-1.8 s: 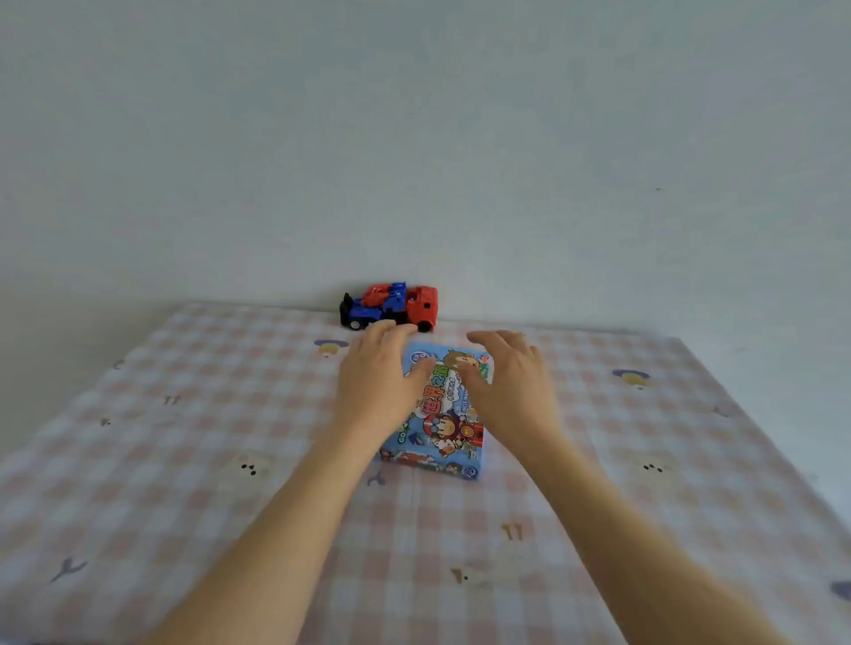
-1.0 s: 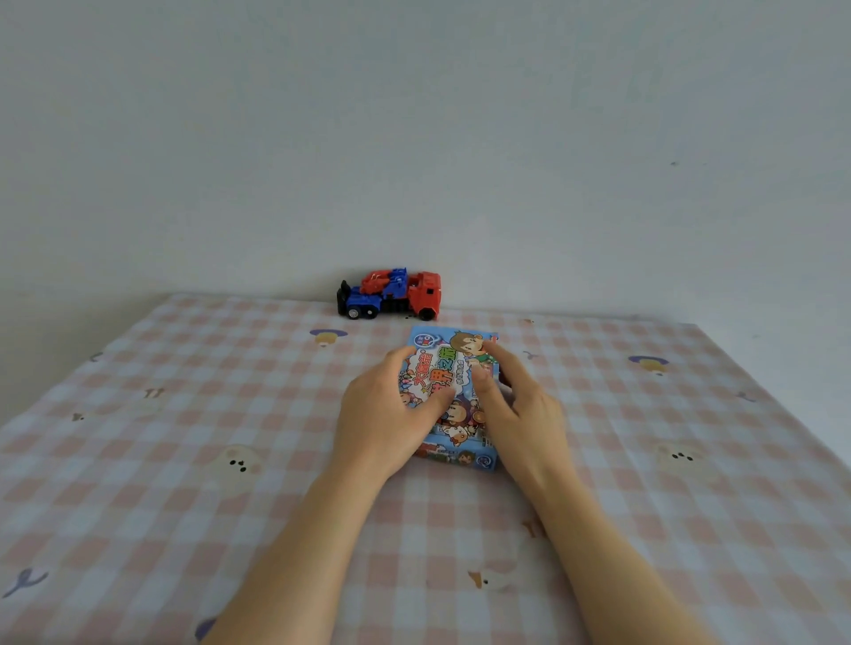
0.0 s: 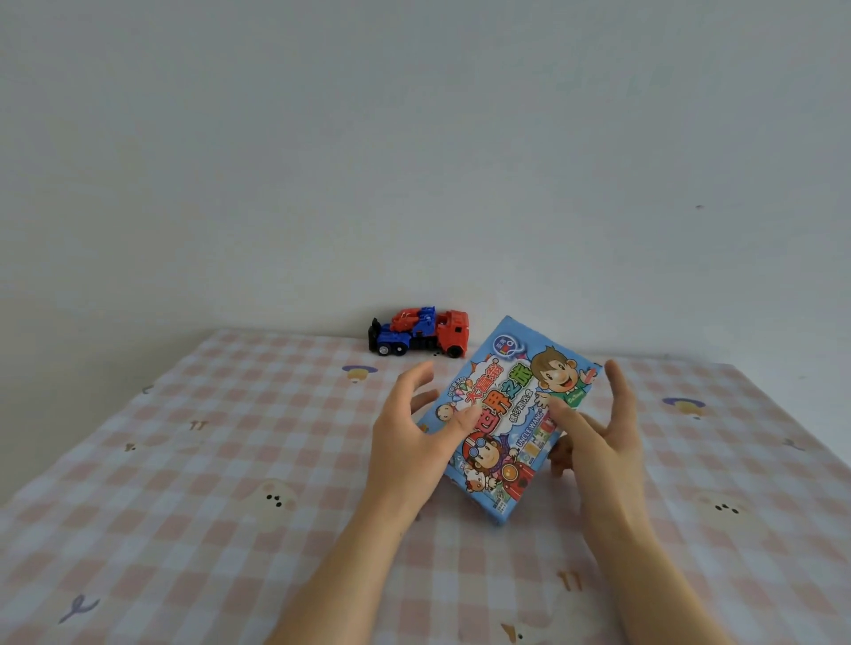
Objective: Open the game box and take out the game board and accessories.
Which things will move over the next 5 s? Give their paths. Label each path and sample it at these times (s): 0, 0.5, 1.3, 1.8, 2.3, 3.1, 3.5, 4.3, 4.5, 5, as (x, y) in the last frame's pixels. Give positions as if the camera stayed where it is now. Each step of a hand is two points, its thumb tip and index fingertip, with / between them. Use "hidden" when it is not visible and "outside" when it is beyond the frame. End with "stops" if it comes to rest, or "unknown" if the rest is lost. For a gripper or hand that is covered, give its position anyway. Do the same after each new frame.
blue cardboard game box: (507, 414) (493, 384) (469, 397) (475, 401) (473, 410) (470, 403) (469, 401) (482, 411) (486, 419) (454, 389)
left hand: (480, 404)/(441, 361) (469, 398)/(424, 357) (439, 383)/(406, 347) (448, 390)/(408, 351) (440, 392)/(408, 354) (441, 388)/(408, 352) (438, 385)/(404, 354) (449, 390)/(415, 351) (455, 394)/(423, 355) (417, 376)/(384, 355)
right hand: (551, 398)/(600, 356) (566, 394)/(581, 379) (560, 402)/(554, 387) (565, 405)/(557, 383) (553, 424)/(549, 378) (565, 413)/(557, 372) (564, 395)/(569, 365) (588, 403)/(577, 382) (601, 409)/(589, 368) (565, 408)/(555, 396)

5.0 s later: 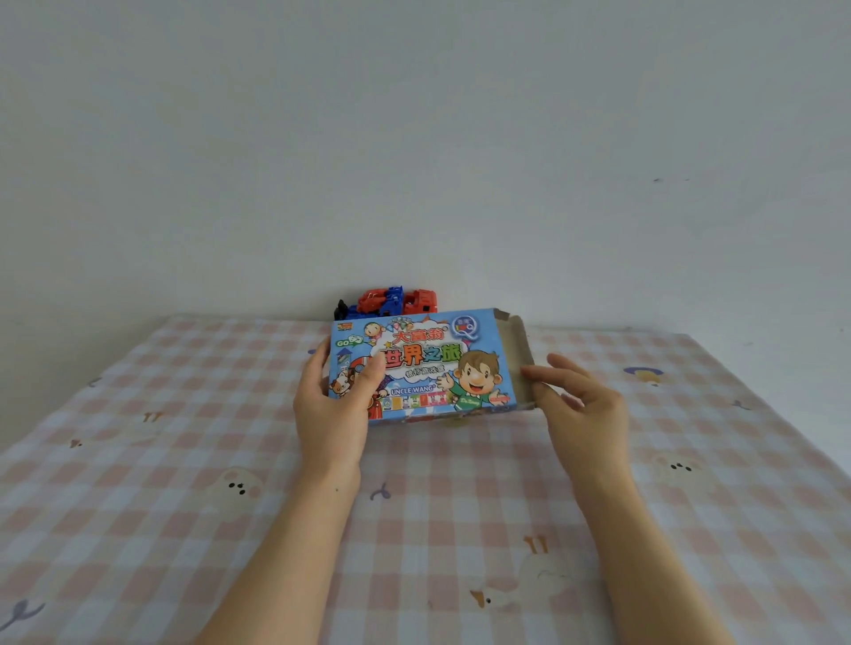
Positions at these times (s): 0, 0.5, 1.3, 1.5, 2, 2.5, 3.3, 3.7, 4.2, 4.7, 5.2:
blue cardboard game box: (420, 366) (437, 377) (437, 374) (434, 374) (424, 370) (429, 370) (425, 365) (399, 362) (334, 354) (332, 348) (371, 353)
foldable paper game board: hidden hidden hidden (531, 354) (524, 361) (531, 367) (531, 363) (524, 365) (537, 357) (498, 391) (498, 408)
clear plastic bag of cards and game pieces: hidden hidden hidden hidden hidden hidden hidden hidden (464, 350) (451, 431) (526, 439)
small pink and white paper slip: hidden hidden hidden hidden hidden hidden hidden hidden (431, 363) (430, 352) (468, 372)
left hand: (382, 354)/(348, 335) (384, 351)/(364, 328) (381, 353)/(365, 332) (378, 352)/(363, 331) (369, 350)/(352, 333) (374, 350)/(357, 327) (387, 360)/(352, 325) (356, 351)/(322, 328) (272, 353)/(242, 354) (248, 367)/(244, 362) (293, 355)/(292, 351)
right hand: (531, 380)/(519, 368) (525, 379)/(516, 383) (519, 375)/(512, 388) (518, 383)/(533, 389) (546, 361)/(536, 361) (555, 364)/(542, 360) (560, 365)/(560, 336) (573, 371)/(569, 343) (610, 373)/(610, 347) (572, 380)/(565, 359) (529, 370)/(519, 346)

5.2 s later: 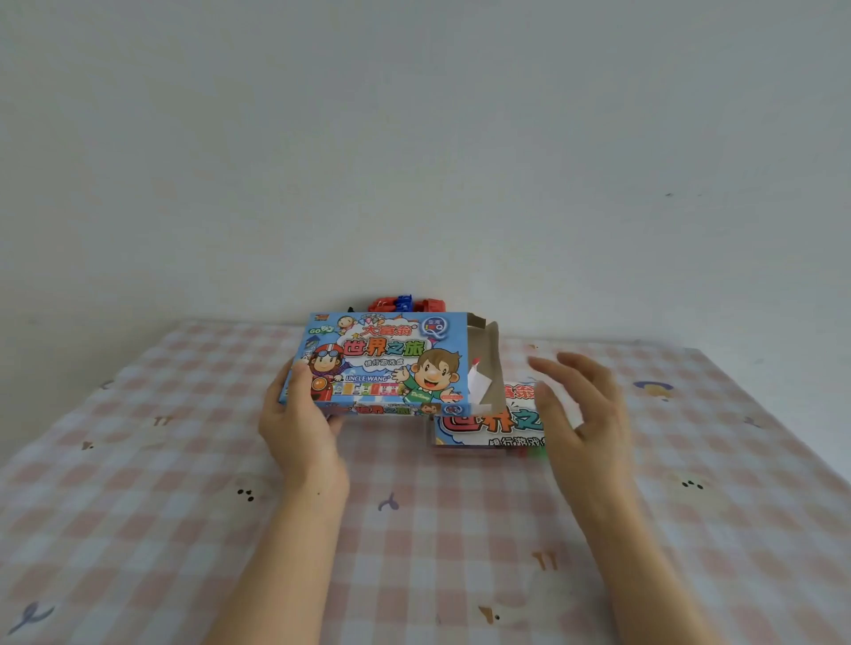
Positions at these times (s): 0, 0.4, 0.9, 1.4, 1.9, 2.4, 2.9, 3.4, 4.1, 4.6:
blue cardboard game box: (382, 362) (407, 373) (390, 359) (390, 341) (399, 366) (410, 368) (410, 368) (407, 369) (407, 362) (462, 360)
small pink and white paper slip: (477, 383) (508, 412) (546, 386) (541, 404) (561, 381) (514, 384) (500, 401) (493, 391) hidden hidden
left hand: (305, 362)/(303, 358) (329, 357)/(329, 351) (314, 365)/(322, 365) (328, 366)/(342, 361) (320, 360)/(323, 356) (337, 357)/(336, 350) (335, 361)/(336, 357) (331, 362)/(332, 359) (335, 362)/(336, 358) (431, 383)/(377, 330)
right hand: (540, 382)/(530, 358) (508, 418)/(497, 408) (541, 400)/(554, 399) (541, 415)/(537, 405) (561, 378)/(583, 373) (499, 399)/(490, 397) (504, 391)/(496, 383) (496, 387)/(492, 404) (483, 392)/(479, 381) (534, 351)/(568, 327)

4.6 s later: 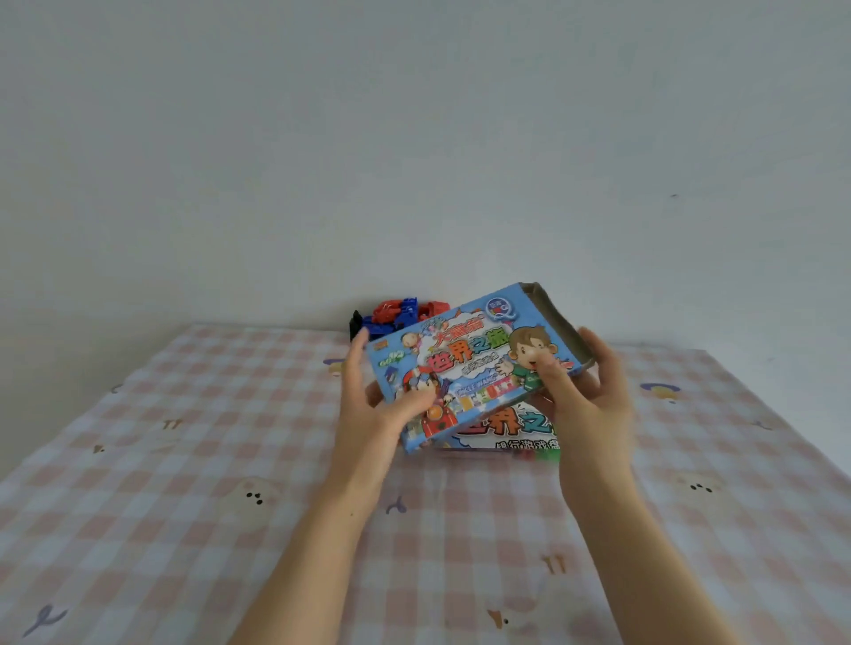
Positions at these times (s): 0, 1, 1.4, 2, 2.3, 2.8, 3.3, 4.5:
blue cardboard game box: (468, 363) (202, 332) (192, 351) (194, 354) (179, 360) stops
foldable paper game board: (505, 426) (505, 426) (505, 426) (505, 426) (505, 426) (505, 426) (501, 417) (479, 417)
left hand: (437, 387)/(383, 333) (134, 347)/(133, 348) (136, 354)/(142, 349) (141, 329)/(145, 318) (273, 316)/(278, 298) (435, 372)/(432, 353) (459, 385)/(451, 365) (376, 319)/(383, 281)
right hand: (540, 354)/(574, 330) (151, 408)/(219, 324) (182, 400)/(190, 358) (212, 370)/(210, 339) (332, 336)/(317, 323) (498, 372)/(480, 359) (541, 389)/(536, 369) (467, 366)/(471, 353)

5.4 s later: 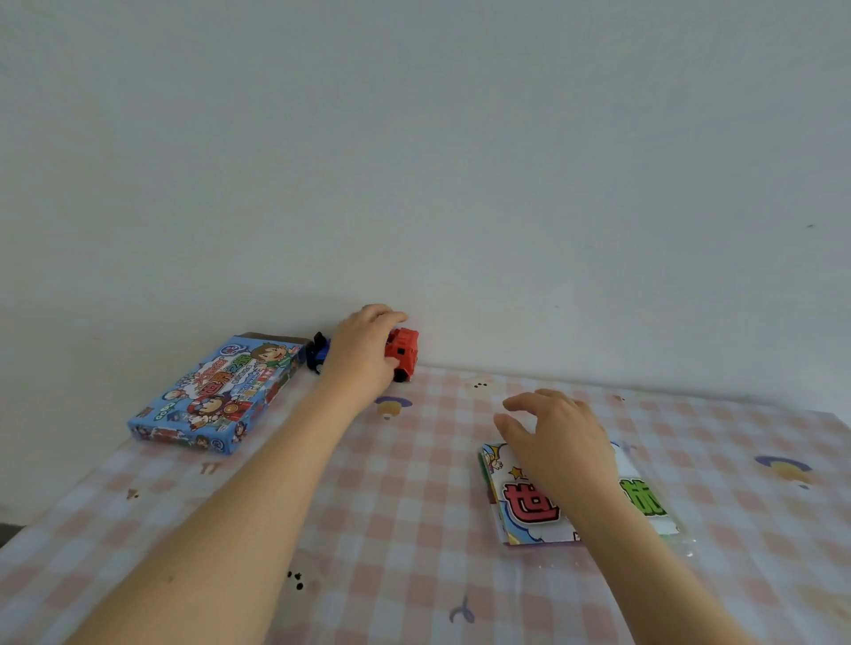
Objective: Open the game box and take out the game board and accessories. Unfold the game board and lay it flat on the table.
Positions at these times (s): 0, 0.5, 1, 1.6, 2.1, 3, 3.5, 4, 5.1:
foldable paper game board: (565, 496) (566, 496) (569, 498) (569, 514) (574, 469) (537, 386) (465, 415) (509, 428) (563, 434)
clear plastic bag of cards and game pieces: hidden (603, 546) (586, 547) (562, 527) (543, 511) (405, 474) (335, 440) (315, 442) (315, 442)
left hand: (392, 355)/(403, 313) (538, 436)/(522, 414) (530, 442)/(509, 429) (487, 434)/(515, 438) (469, 405)/(503, 440) (365, 412)/(363, 440) (273, 395)/(272, 402) (420, 373)/(418, 378) (513, 420)/(530, 419)
right hand: (500, 407)/(503, 394) (615, 447)/(611, 426) (637, 468)/(632, 442) (568, 593)/(564, 458) (603, 481)/(585, 454) (555, 423)/(531, 421) (480, 438)/(467, 424) (528, 437)/(525, 414) (593, 447)/(607, 408)

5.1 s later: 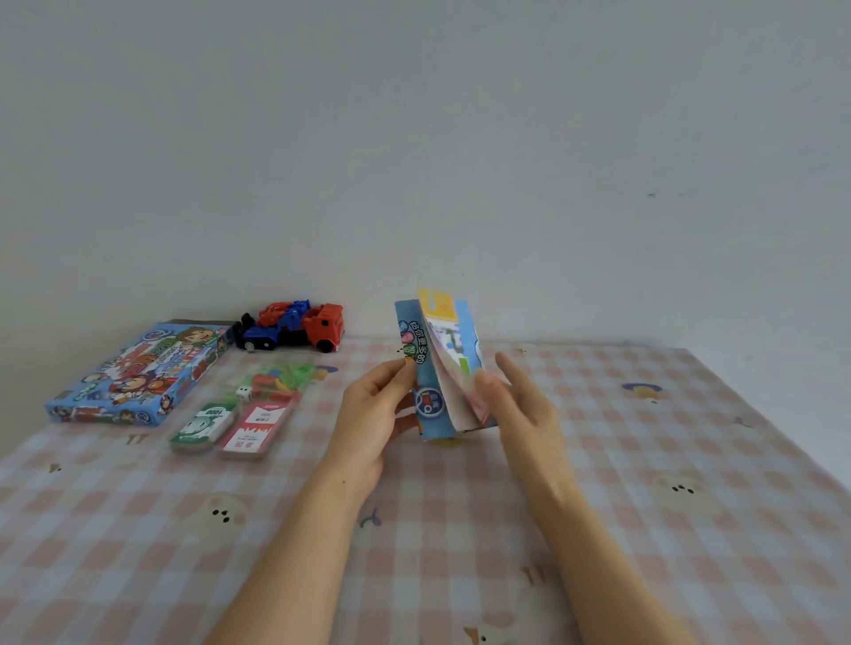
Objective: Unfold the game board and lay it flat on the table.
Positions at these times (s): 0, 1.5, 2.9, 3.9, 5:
foldable paper game board: (445, 364) (442, 371) (553, 335) (601, 359) (544, 348)
left hand: (414, 364)/(428, 362) (419, 366)/(427, 358) (411, 292)/(412, 258) (519, 294)/(530, 291) (437, 274)/(441, 279)
right hand: (472, 373)/(491, 347) (416, 435)/(462, 354) (675, 270)/(678, 278) (579, 275)/(639, 228) (666, 287)/(630, 284)

